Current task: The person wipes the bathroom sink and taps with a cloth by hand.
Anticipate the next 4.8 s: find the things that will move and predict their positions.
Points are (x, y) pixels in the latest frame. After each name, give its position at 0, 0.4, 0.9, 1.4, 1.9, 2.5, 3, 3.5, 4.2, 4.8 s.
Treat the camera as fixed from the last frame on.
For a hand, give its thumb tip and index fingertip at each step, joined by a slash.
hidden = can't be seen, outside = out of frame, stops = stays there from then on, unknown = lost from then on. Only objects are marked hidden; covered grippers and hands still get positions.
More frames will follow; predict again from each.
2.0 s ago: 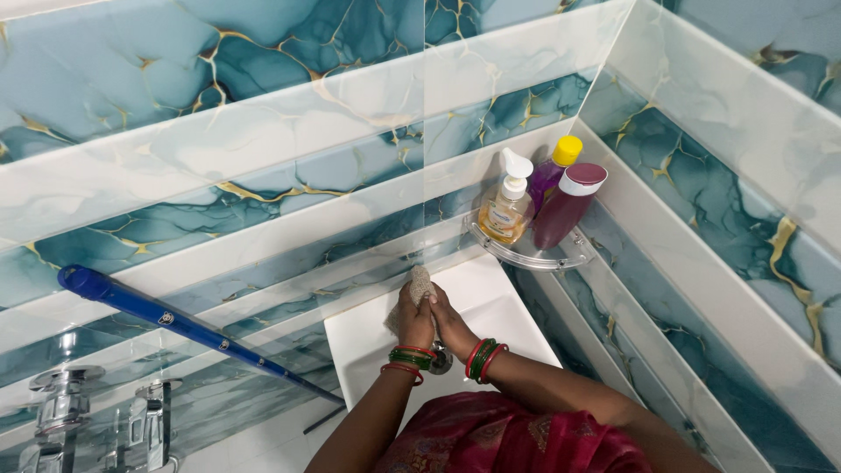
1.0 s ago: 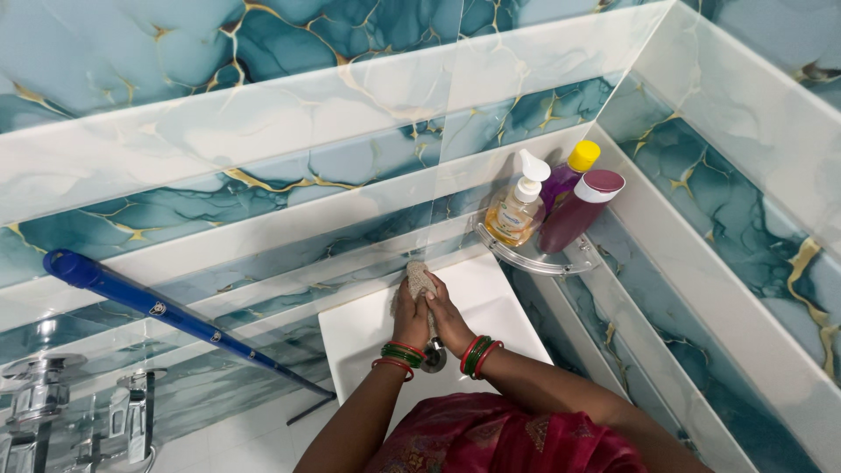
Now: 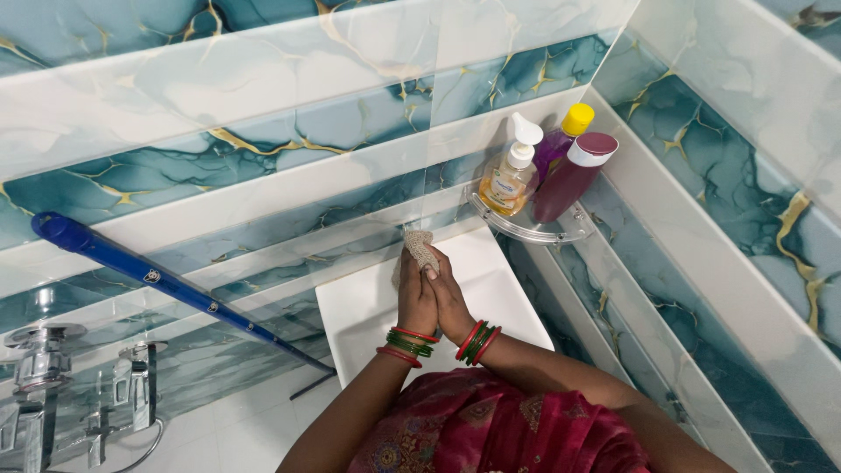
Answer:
beige woven cloth: (419, 248) (415, 255) (418, 259) (430, 259) (415, 268) (413, 284) (411, 268) (410, 274) (413, 272) (419, 271)
left hand: (428, 269)/(418, 245) (425, 270)/(411, 253) (422, 267)/(409, 252) (433, 278)/(415, 256) (422, 279)/(401, 257) (420, 286)/(405, 274) (421, 278)/(406, 257) (422, 285)/(404, 268) (425, 283)/(406, 263) (433, 281)/(406, 267)
right hand: (431, 270)/(423, 247) (423, 272)/(419, 250) (425, 270)/(421, 252) (434, 278)/(432, 256) (419, 283)/(423, 257) (424, 289)/(415, 275) (425, 280)/(411, 262) (428, 283)/(417, 271) (427, 285)/(416, 268) (437, 280)/(426, 268)

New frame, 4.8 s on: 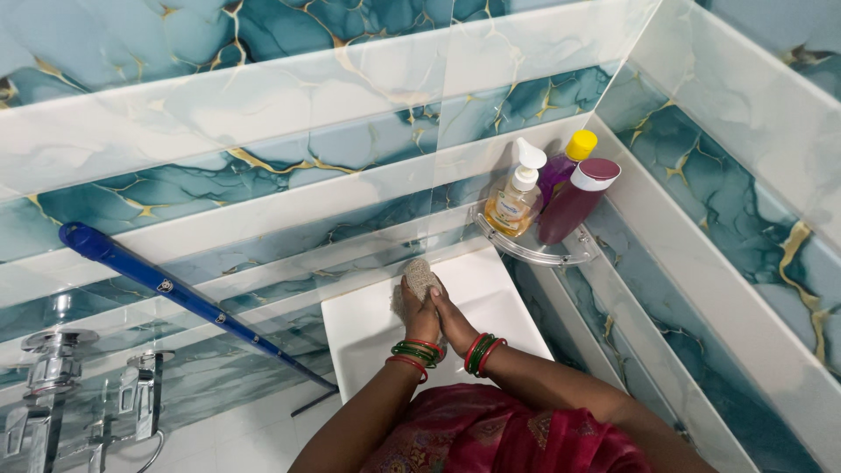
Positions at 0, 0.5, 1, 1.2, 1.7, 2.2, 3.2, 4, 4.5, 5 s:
beige woven cloth: (419, 277) (422, 275) (423, 276) (423, 276) (417, 271) (419, 274) (475, 339) (434, 389) (334, 451) outside
left hand: (433, 288)/(406, 273) (433, 288)/(412, 269) (433, 287)/(409, 275) (434, 288)/(407, 278) (428, 278)/(413, 263) (430, 285)/(414, 267) (477, 354)/(470, 348) (441, 406)/(436, 396) (345, 456)/(338, 443) outside
right hand: (436, 286)/(426, 275) (437, 285)/(428, 273) (437, 285)/(427, 275) (437, 284)/(427, 273) (428, 278)/(423, 272) (429, 285)/(426, 277) (481, 355)/(471, 342) (445, 407)/(437, 397) (346, 465)/(339, 461) outside

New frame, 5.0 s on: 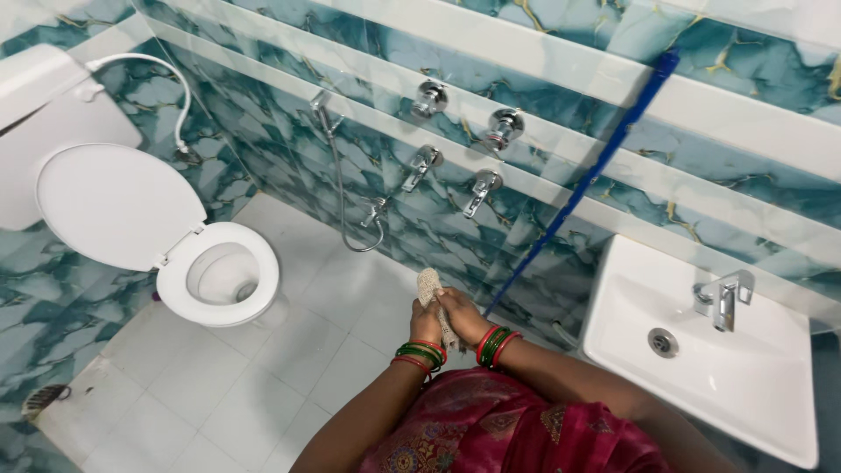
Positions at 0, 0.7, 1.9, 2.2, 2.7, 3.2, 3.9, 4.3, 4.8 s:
beige woven cloth: (430, 290) (380, 266) (413, 71) (410, 73) (395, 90) (421, 95) (401, 83) (407, 87) (407, 91)
left hand: (434, 297)/(434, 296) (379, 269)/(380, 270) (403, 79)/(408, 53) (403, 89)/(407, 64) (413, 97)/(424, 86) (411, 97)/(419, 76) (401, 103)/(401, 71) (404, 104)/(405, 72) (410, 119)/(404, 80)
right hand: (440, 291)/(430, 294) (392, 267)/(385, 264) (425, 93)/(426, 73) (407, 90)/(413, 72) (434, 120)/(424, 116) (432, 114)/(431, 114) (384, 96)/(409, 73) (392, 100)/(425, 82) (392, 106)/(420, 77)

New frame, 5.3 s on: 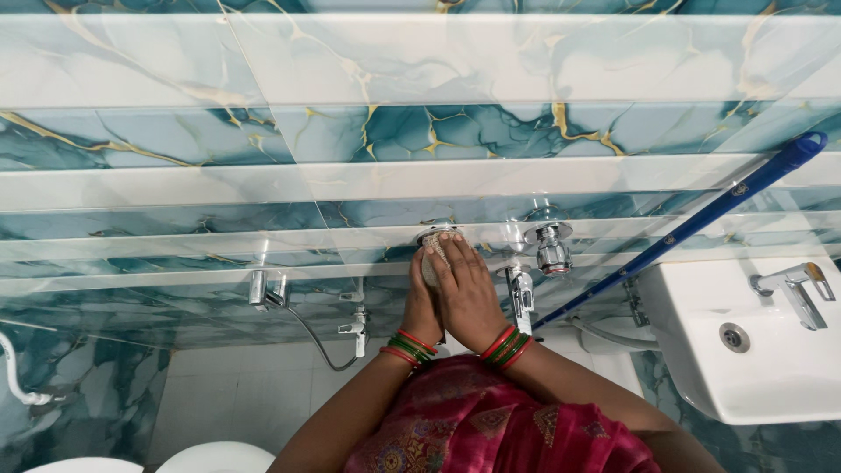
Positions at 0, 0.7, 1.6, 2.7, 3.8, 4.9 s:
beige woven cloth: (431, 258) (437, 258) (405, 265) (432, 255) (445, 256) (442, 254)
left hand: (457, 284)/(425, 245) (430, 288)/(424, 244) (472, 277)/(468, 252) (436, 279)/(420, 250) (448, 280)/(433, 240) (446, 279)/(435, 244)
right hand: (440, 285)/(435, 247) (436, 290)/(447, 241) (441, 305)/(441, 283) (436, 289)/(432, 252) (447, 293)/(460, 245) (441, 290)/(457, 241)

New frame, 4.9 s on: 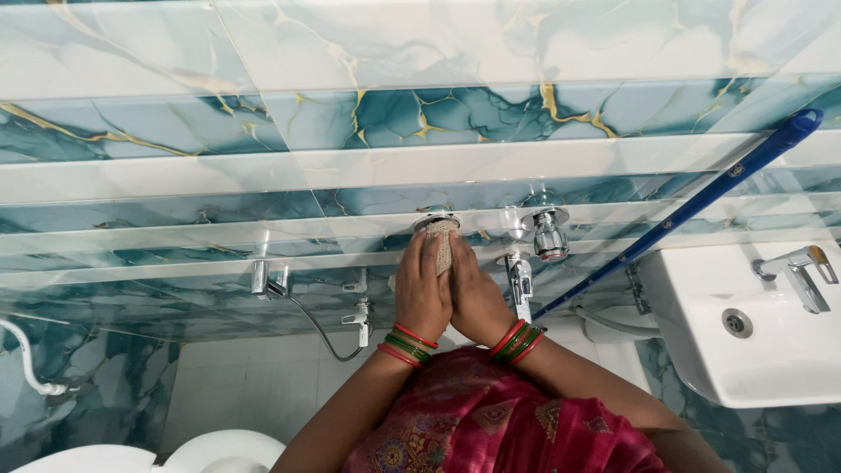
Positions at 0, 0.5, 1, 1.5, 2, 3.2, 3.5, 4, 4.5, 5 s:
beige woven cloth: (442, 246) (442, 246) (438, 242) (444, 248) (440, 230) (439, 236) (439, 234) (441, 238) (439, 237) (407, 253)
left hand: (446, 271)/(435, 236) (446, 273)/(439, 235) (441, 277)/(415, 239) (447, 272)/(438, 230) (452, 265)/(456, 230) (446, 267)/(434, 230) (451, 266)/(446, 231) (446, 263)/(432, 228) (446, 269)/(429, 232) (453, 265)/(453, 230)
right hand: (441, 282)/(457, 233) (448, 284)/(462, 238) (445, 288)/(435, 245) (448, 280)/(451, 229) (446, 290)/(460, 233) (444, 286)/(449, 232) (445, 294)/(459, 232) (453, 293)/(453, 238) (447, 296)/(446, 238) (445, 301)/(458, 234)

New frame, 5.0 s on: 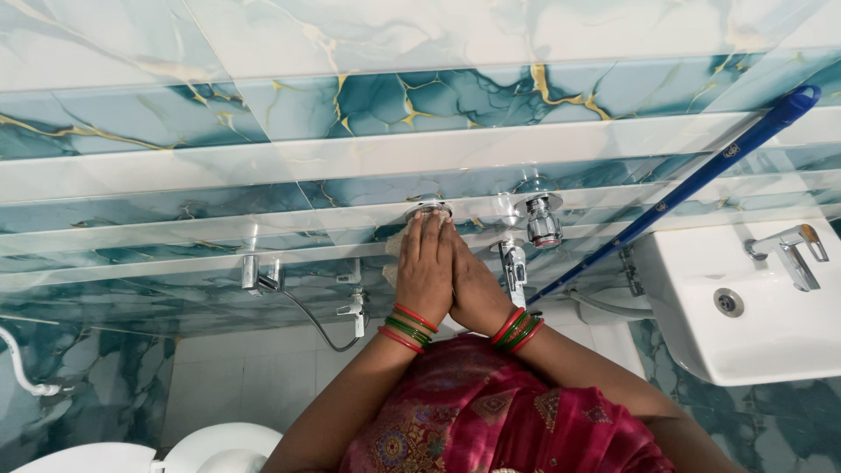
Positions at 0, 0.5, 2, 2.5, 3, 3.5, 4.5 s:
beige woven cloth: (399, 243) (436, 231) (396, 248) (398, 244) (434, 233) (435, 221) (432, 232)
left hand: (447, 254)/(445, 219) (441, 254)/(435, 220) (448, 254)/(445, 217) (445, 254)/(446, 220) (432, 256)/(425, 219) (439, 255)/(434, 219) (431, 265)/(423, 226)

